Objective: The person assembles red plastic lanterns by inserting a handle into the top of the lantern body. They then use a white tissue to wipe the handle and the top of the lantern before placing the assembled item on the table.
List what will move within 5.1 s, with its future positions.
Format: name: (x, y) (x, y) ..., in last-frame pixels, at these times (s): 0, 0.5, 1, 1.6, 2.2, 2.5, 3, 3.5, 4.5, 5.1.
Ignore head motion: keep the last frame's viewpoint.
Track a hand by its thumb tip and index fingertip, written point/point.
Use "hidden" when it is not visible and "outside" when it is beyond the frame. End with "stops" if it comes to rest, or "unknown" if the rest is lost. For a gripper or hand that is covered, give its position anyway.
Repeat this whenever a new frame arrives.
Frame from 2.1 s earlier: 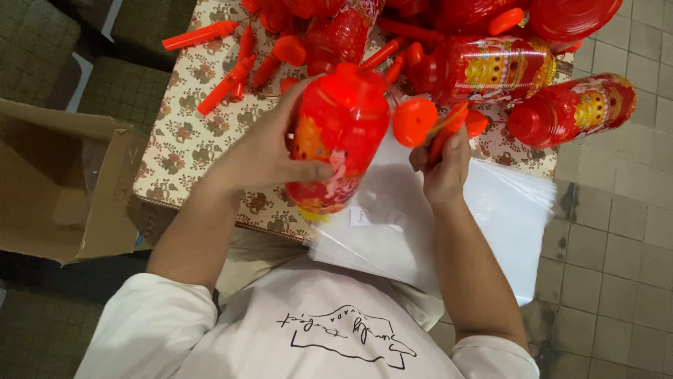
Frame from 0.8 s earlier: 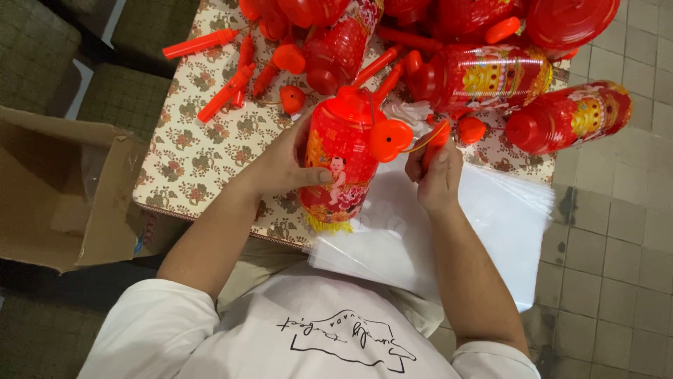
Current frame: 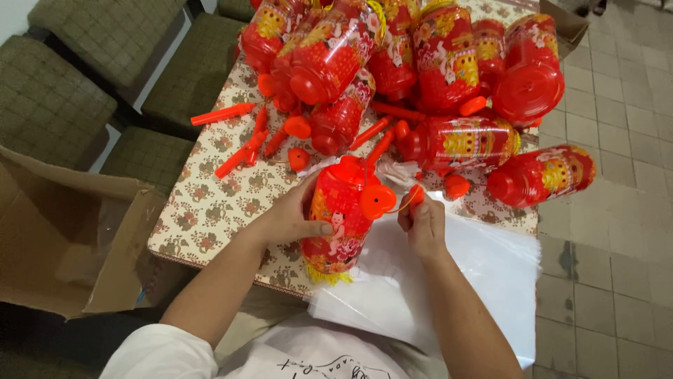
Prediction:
red plastic lantern with yellow tassel: (339, 219) (329, 212) (257, 216) (225, 215) stops
red plastic lantern handle: (414, 202) (409, 194) (390, 200) (382, 212) (383, 218) (381, 215) (380, 214) (378, 214) stops
small red handle cap: (419, 191) (411, 181) (378, 192) (362, 204) (368, 217) (365, 212) (363, 211) (360, 209) stops
left hand: (337, 239)/(337, 170) (330, 243)/(333, 170) (253, 252)/(265, 179) (323, 234)/(342, 187) (373, 226)/(372, 207) (371, 222)/(365, 205) (368, 221)/(361, 210) (367, 220)/(362, 206) stops
right hand: (426, 205)/(401, 218) (416, 198)/(400, 221) (389, 202)/(380, 206) (377, 206)/(369, 207) (377, 214)/(375, 223) (373, 216)/(372, 215) (369, 219)/(370, 207) (375, 214)/(369, 208) (372, 212)/(370, 203) (371, 215)/(370, 202)

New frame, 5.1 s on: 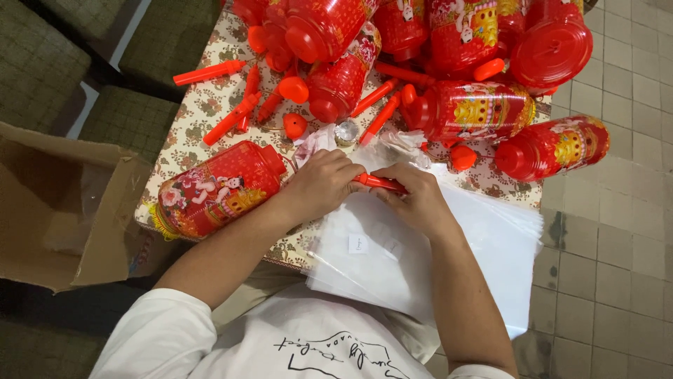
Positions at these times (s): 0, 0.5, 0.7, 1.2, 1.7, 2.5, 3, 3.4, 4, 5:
red plastic lantern handle: (381, 183) (381, 186) (382, 185) (381, 186) (380, 183) (378, 182) (389, 177) (386, 174) (399, 173) (397, 168)
small red handle cap: (361, 178) (362, 182) (360, 179) (360, 180) (360, 178) (360, 178) (358, 174) (366, 195) hidden (360, 194)
blue and white battery: hidden hidden hidden hidden hidden hidden hidden hidden (352, 179) (339, 129)
left hand: (368, 191)/(364, 174) (368, 194)/(365, 177) (368, 193)/(363, 176) (367, 194)/(362, 176) (366, 190)/(359, 177) (367, 187)/(362, 174) (365, 183)/(362, 165) (358, 156)/(371, 151) (363, 160)/(373, 167) (330, 133)/(330, 123)
right hand: (375, 189)/(373, 175) (375, 186)/(372, 178) (372, 192)/(374, 177) (375, 189)/(373, 177) (374, 190)/(369, 176) (376, 184)/(371, 173) (385, 184)/(383, 169) (384, 181)/(379, 165) (388, 179)/(408, 159) (392, 167)/(410, 163)

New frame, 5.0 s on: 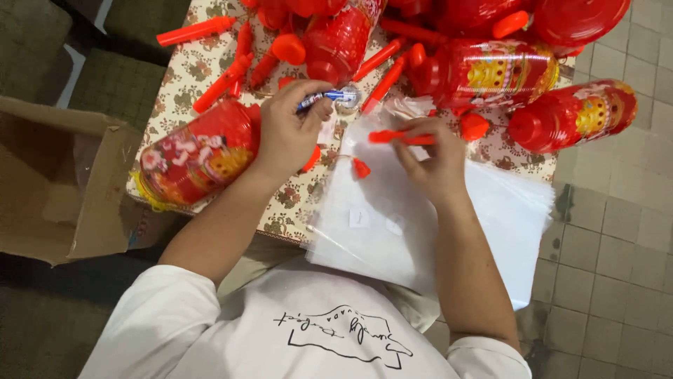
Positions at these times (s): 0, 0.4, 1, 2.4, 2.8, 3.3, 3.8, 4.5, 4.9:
red plastic lantern handle: (402, 138) (380, 151) (380, 153) (393, 149) (389, 163) (396, 156) stops
small red handle cap: (361, 168) (361, 168) (361, 168) (361, 168) (360, 181) (360, 169) (361, 151) (364, 148) (365, 146)
blue and white battery: (309, 101) hidden hidden (328, 112) stops
left hand: (328, 98)/(327, 87) (325, 105)/(350, 87) (343, 111)/(357, 103) (356, 168)/(359, 150) (349, 184)/(349, 169) (359, 184)/(358, 172) (372, 161)/(369, 148) (373, 159)/(366, 149) (373, 158)/(362, 150)
right hand: (396, 137)/(416, 133) (383, 160)/(384, 146) (380, 161)/(383, 148) (391, 159)/(387, 140) (389, 175)/(382, 153) (399, 164)/(387, 145) (393, 165)/(383, 145) (388, 161)/(381, 143) (388, 161)/(382, 143)

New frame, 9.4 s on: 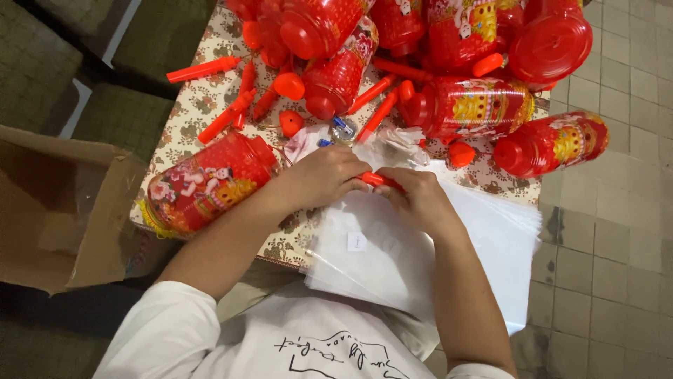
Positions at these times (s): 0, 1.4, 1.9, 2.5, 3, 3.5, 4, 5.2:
red plastic lantern with yellow tassel: (206, 183) (232, 179) (239, 185) (272, 183) (234, 202) (154, 230) (192, 219) (309, 184)
red plastic lantern handle: (383, 182) (370, 186) (376, 194) (344, 221) (333, 219) (293, 220) (296, 214) (327, 214)
small red handle cap: (366, 177) (351, 180) (370, 163) (350, 188) (320, 191) (264, 204) (269, 196) hidden
left hand: (370, 190)/(369, 173) (243, 222)/(226, 143) (252, 224)/(221, 140) (279, 218)/(248, 138) (226, 245)/(211, 151) (126, 288)/(127, 186) (165, 266)/(172, 176) (294, 215)/(285, 139)
right hand: (374, 192)/(376, 175) (373, 193)/(371, 185) (370, 196)/(373, 179) (379, 185)/(383, 170) (338, 149)/(326, 141) (283, 151)/(266, 146) (402, 161)/(390, 149) (434, 156)/(438, 148)

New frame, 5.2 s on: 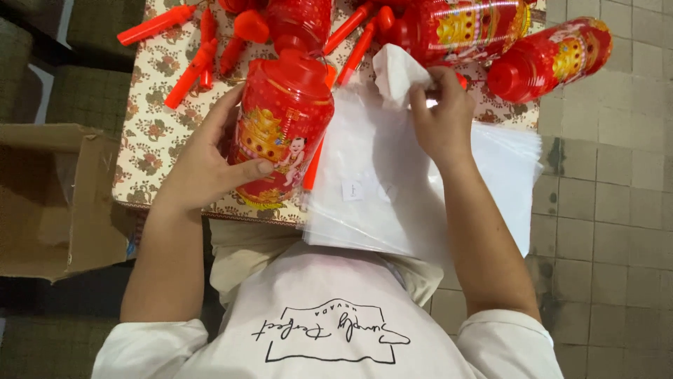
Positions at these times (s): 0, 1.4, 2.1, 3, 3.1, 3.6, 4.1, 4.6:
red plastic lantern with yellow tassel: (282, 128) (281, 140) (213, 140) (174, 122) stops
red plastic lantern handle: (313, 164) (338, 155) (398, 161) (374, 156) (371, 157) (363, 143) (371, 142) (356, 134)
crumpled white tissue: (399, 75) (369, 166) (364, 160) (359, 184) (359, 187) (379, 113) (356, 150) (396, 136)
left hand: (271, 164)/(250, 84) (264, 194)/(271, 91) (208, 184)/(204, 102) (351, 157)/(372, 131) (355, 157)/(365, 137) (349, 149)/(351, 132) (345, 146)/(350, 135) (348, 145)/(346, 127)
right hand: (420, 85)/(423, 77) (381, 170)/(368, 152) (371, 158)/(364, 150) (363, 179)/(365, 168) (362, 181)/(363, 170) (392, 129)/(396, 118) (346, 164)/(360, 150) (383, 144)/(383, 126)

